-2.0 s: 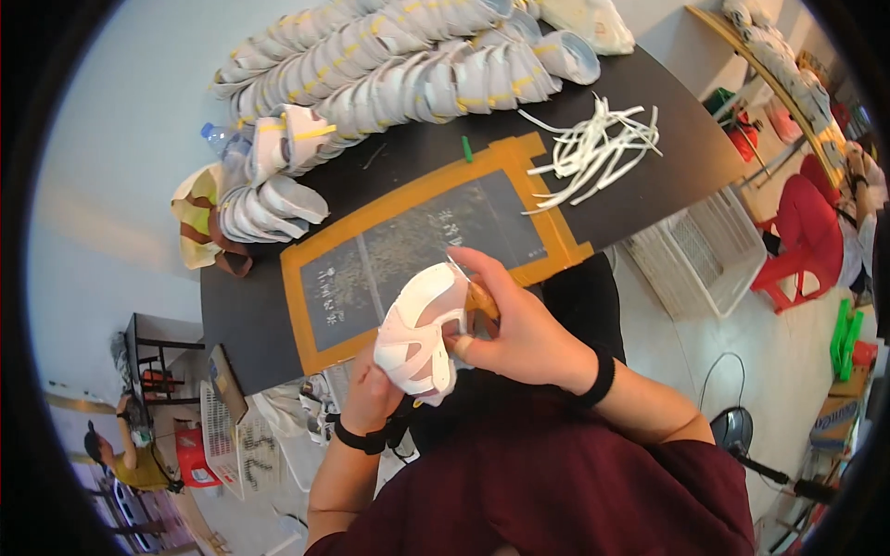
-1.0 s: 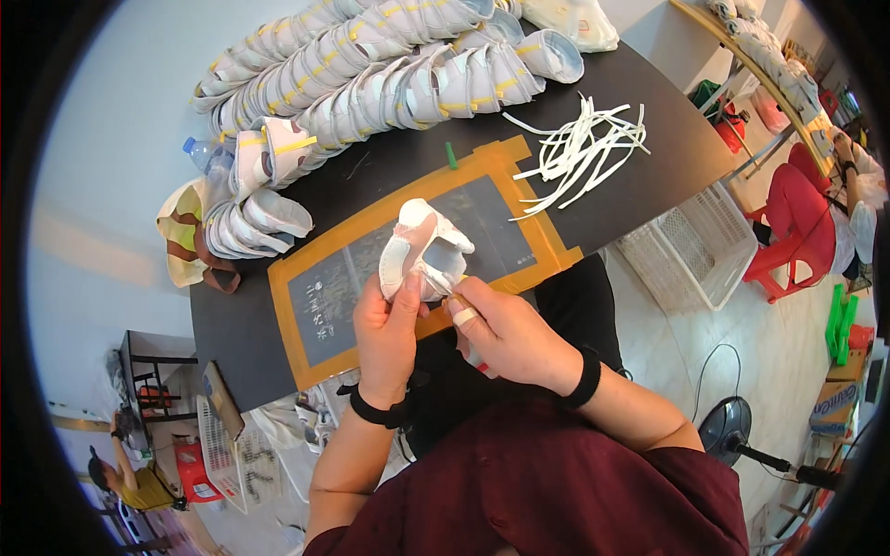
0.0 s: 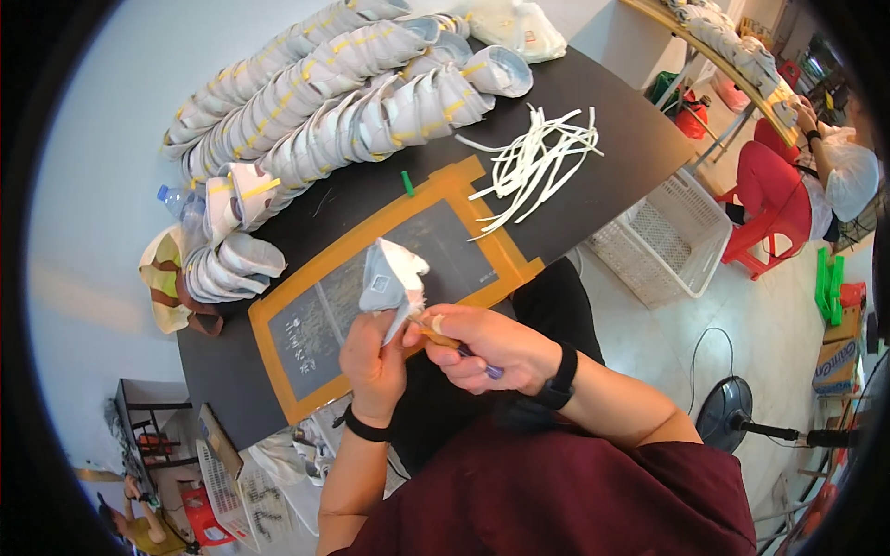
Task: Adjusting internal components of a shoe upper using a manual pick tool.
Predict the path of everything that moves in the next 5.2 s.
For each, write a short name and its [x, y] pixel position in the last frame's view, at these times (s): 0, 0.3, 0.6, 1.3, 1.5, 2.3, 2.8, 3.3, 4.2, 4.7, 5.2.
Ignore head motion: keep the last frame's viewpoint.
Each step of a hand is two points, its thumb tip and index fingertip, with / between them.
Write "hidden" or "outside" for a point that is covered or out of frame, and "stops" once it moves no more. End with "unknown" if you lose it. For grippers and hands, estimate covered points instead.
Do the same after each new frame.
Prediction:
white and pink shoe upper: [394, 281] [386, 280] [375, 275] [380, 276] [399, 284] [408, 287] [378, 282] [371, 282] [377, 279] [367, 281] [367, 280]
wooden-handled pick tool: [439, 336] [411, 329] [396, 311] [400, 320] [413, 321] [426, 336] [506, 334] [494, 242] [437, 226] [390, 283] [385, 285]
left hand: [400, 325]/[395, 320] [378, 323]/[380, 322] [364, 308]/[362, 292] [363, 308]/[363, 295] [394, 324]/[390, 316] [402, 334]/[395, 321] [362, 316]/[361, 301] [353, 313]/[353, 298] [364, 309]/[365, 291] [364, 306]/[366, 291] [368, 303]/[374, 297]
right hand: [432, 325]/[412, 338] [414, 325]/[400, 341] [401, 316]/[399, 331] [409, 324]/[388, 322] [419, 328]/[406, 339] [422, 348]/[420, 359] [492, 357]/[509, 342] [501, 247]/[493, 238] [423, 243]/[421, 232] [396, 293]/[383, 281] [397, 289]/[389, 280]

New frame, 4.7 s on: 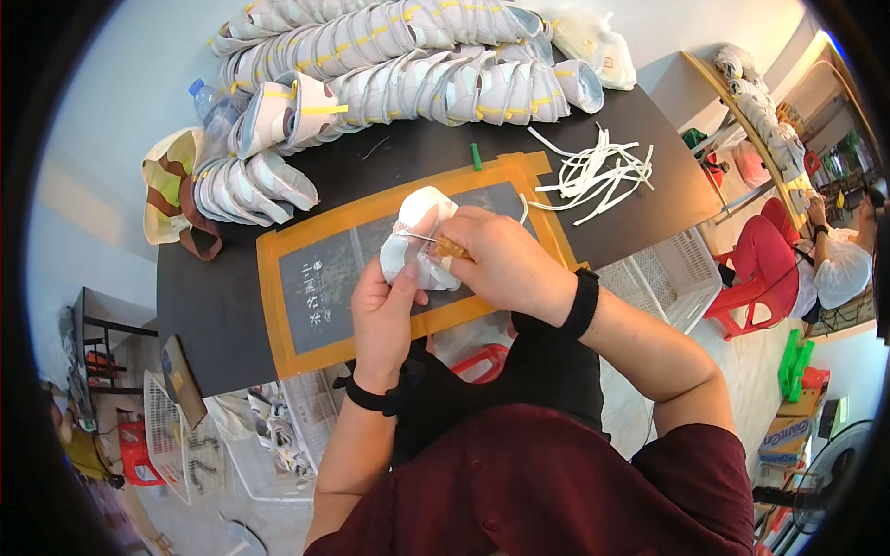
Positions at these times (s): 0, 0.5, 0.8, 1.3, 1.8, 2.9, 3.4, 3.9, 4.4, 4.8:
wooden-handled pick tool: [448, 247] [442, 248] [443, 244] [460, 279] [463, 279] [443, 257] [444, 260] [443, 262] [441, 262] hidden
white shoelace: [523, 208] [522, 206] [518, 206] [471, 232] [475, 235] [489, 228] [479, 233] [481, 232] [480, 231] [494, 223]
right hand: [452, 259]/[440, 244] [454, 256]/[446, 244] [454, 258]/[445, 241] [472, 287]/[464, 259] [474, 292]/[457, 269] [479, 280]/[460, 267] [479, 281]/[460, 265] [474, 279]/[458, 264] [474, 284]/[454, 264] [474, 304]/[462, 282]

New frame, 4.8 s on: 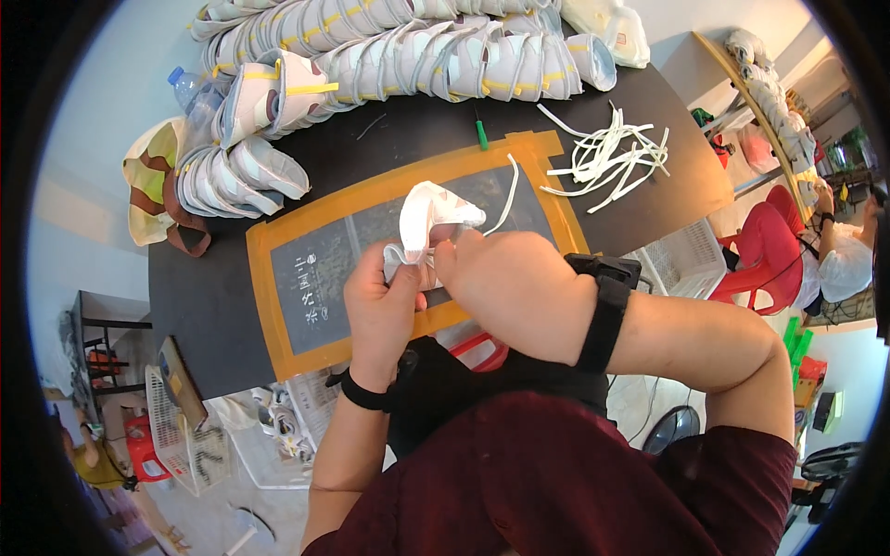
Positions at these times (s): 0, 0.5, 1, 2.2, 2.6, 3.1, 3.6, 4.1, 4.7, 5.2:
white and pink shoe upper: [428, 227] [431, 223] [430, 226] [454, 255] [482, 347] [428, 372] [473, 409] [477, 421] [467, 364] [451, 345]
wooden-handled pick tool: hidden hidden hidden [479, 274] [516, 366] [671, 334] [501, 398] [498, 396] [521, 244] [537, 341]
white shoelace: [503, 211] [522, 195] [515, 186] [505, 218] [501, 371] hidden hidden hidden [478, 329] [407, 332]
left hand: [415, 257]/[415, 251] [421, 262]/[422, 261] [422, 260]/[425, 257] [436, 272]/[437, 257] [472, 367]/[466, 351] [407, 414]/[413, 398] [446, 435]/[465, 430] [453, 445]/[471, 444] [441, 425]/[464, 415] [425, 393]/[442, 375]
right hand: [482, 300]/[468, 276] [473, 278]/[458, 273] [483, 269]/[465, 257] [486, 291]/[481, 269] [525, 374]/[523, 356] [662, 352]/[659, 338] [493, 413]/[460, 399] [496, 423]/[481, 409] [494, 263]/[493, 267] [512, 352]/[498, 359]

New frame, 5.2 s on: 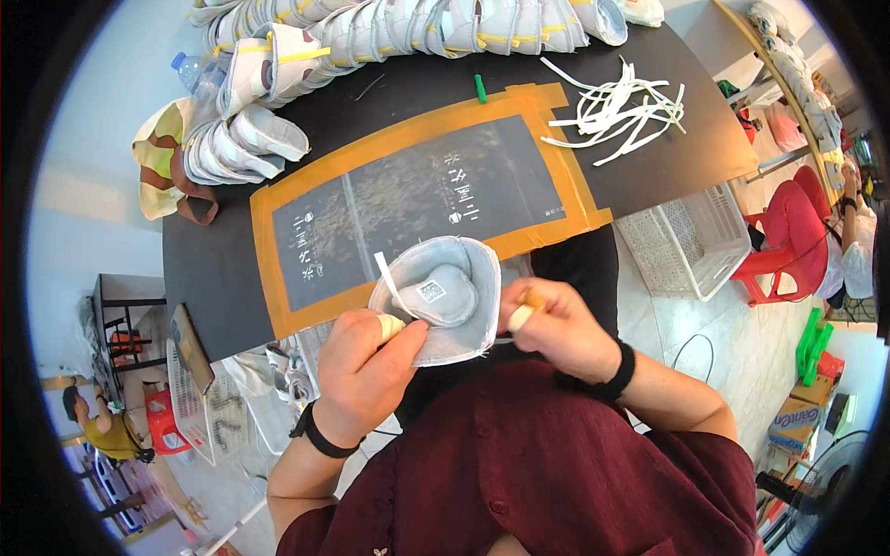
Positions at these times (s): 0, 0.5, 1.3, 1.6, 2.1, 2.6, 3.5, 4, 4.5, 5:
white and pink shoe upper: [438, 299] [429, 308] [417, 313] [417, 318] [419, 310] [415, 297] [418, 269] [421, 291] [431, 297] [416, 291]
wooden-handled pick tool: [533, 299] [479, 342] [459, 320] [473, 284] [552, 295] [482, 324] [493, 297] [523, 323] [541, 268] [584, 246]
white shoelace: [392, 285] [423, 284] [421, 286] [444, 281] [389, 290] [400, 281] [437, 357] [464, 342] [476, 317] [467, 319]
left hand: [411, 349]/[424, 330] [424, 366]/[441, 366] [421, 368]/[445, 373] [422, 371]/[442, 375] [396, 357]/[402, 349] [410, 356]/[408, 347] [403, 318]/[413, 293] [398, 320]/[405, 292] [403, 330]/[409, 300] [389, 331]/[392, 305]
right hand: [504, 310]/[491, 316] [471, 354]/[446, 329] [440, 332]/[444, 318] [448, 304]/[443, 307] [523, 309]/[506, 315] [456, 340]/[437, 313] [460, 319]/[454, 312] [496, 315]/[482, 291] [492, 292]/[491, 281] [541, 258]/[535, 246]

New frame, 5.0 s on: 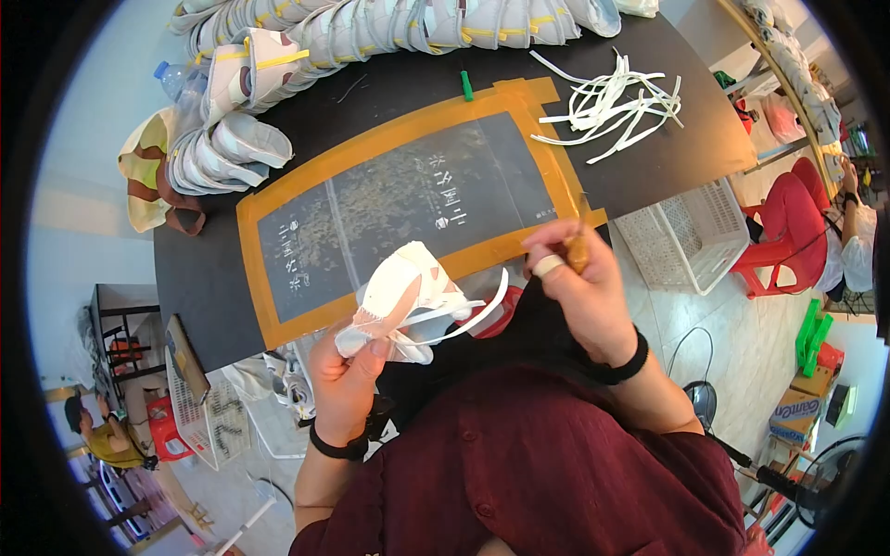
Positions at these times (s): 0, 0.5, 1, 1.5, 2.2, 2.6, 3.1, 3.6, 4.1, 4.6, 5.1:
white and pink shoe upper: [403, 300] [410, 319] [367, 246] [340, 255] [398, 285] [395, 283] [394, 302] [397, 325] [402, 323] [403, 305] [380, 237]
wooden-handled pick tool: [577, 250] [473, 261] [463, 218] [496, 260] [468, 290] [465, 282] [467, 302] [499, 340] [484, 354] [516, 277] [499, 208]
white shoelace: [456, 328] [443, 335] [390, 231] [405, 236] [430, 321] [441, 323] [426, 348] [422, 362] [427, 369] [431, 295] [413, 208]
left hand: [377, 343]/[379, 315] [373, 330]/[386, 305] [261, 304]/[315, 247] [277, 309]/[297, 238] [372, 306]/[382, 225] [432, 320]/[389, 246] [384, 307]/[387, 259] [345, 318]/[387, 304] [385, 343]/[391, 292] [373, 340]/[387, 265] [339, 241]/[353, 203]
right hand: [532, 264]/[526, 251] [442, 299]/[429, 265] [444, 219]/[426, 225] [454, 266]/[453, 262] [426, 305]/[431, 284] [429, 292]/[440, 269] [433, 310]/[439, 290] [474, 345]/[451, 327] [468, 362]/[457, 348] [476, 306]/[467, 292] [456, 231]/[440, 217]

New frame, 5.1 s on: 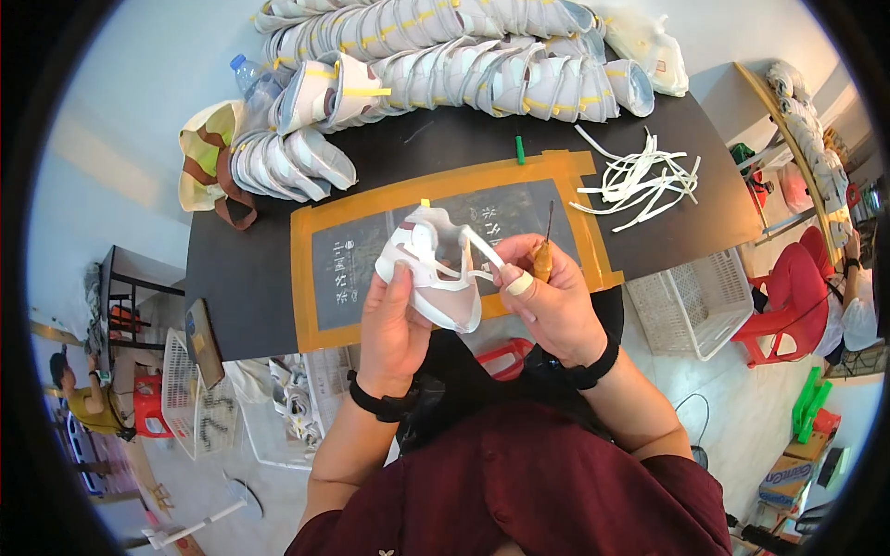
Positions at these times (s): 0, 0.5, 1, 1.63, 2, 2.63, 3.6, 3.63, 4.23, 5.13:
white and pink shoe upper: [432, 268] [427, 271] [430, 274] [421, 276] [423, 247] [430, 253] [450, 245] [446, 247] [466, 232] [416, 248]
wooden-handled pick tool: [542, 259] [507, 292] [501, 283] [512, 262] [477, 294] [483, 294] [471, 288] [468, 287] [467, 269] [463, 272]
white shoelace: [473, 247] [459, 290] [452, 292] [467, 283] [465, 264] [473, 270] [463, 274] [459, 274] [457, 262] [454, 244]
left hand: [398, 265]/[412, 235] [441, 306]/[422, 258] [434, 309]/[419, 264] [433, 300]/[413, 263] [433, 277]/[422, 247] [437, 284]/[430, 252] [448, 282]/[446, 268] [446, 284]/[444, 272] [456, 287]/[444, 257] [406, 266]/[411, 256]
right hand: [506, 272]/[493, 259] [469, 302]/[476, 294] [464, 293]/[469, 292] [498, 272]/[500, 264] [477, 298]/[467, 287] [489, 304]/[472, 285] [480, 290]/[471, 294] [476, 289]/[467, 296] [466, 272]/[461, 273] [464, 272]/[473, 289]

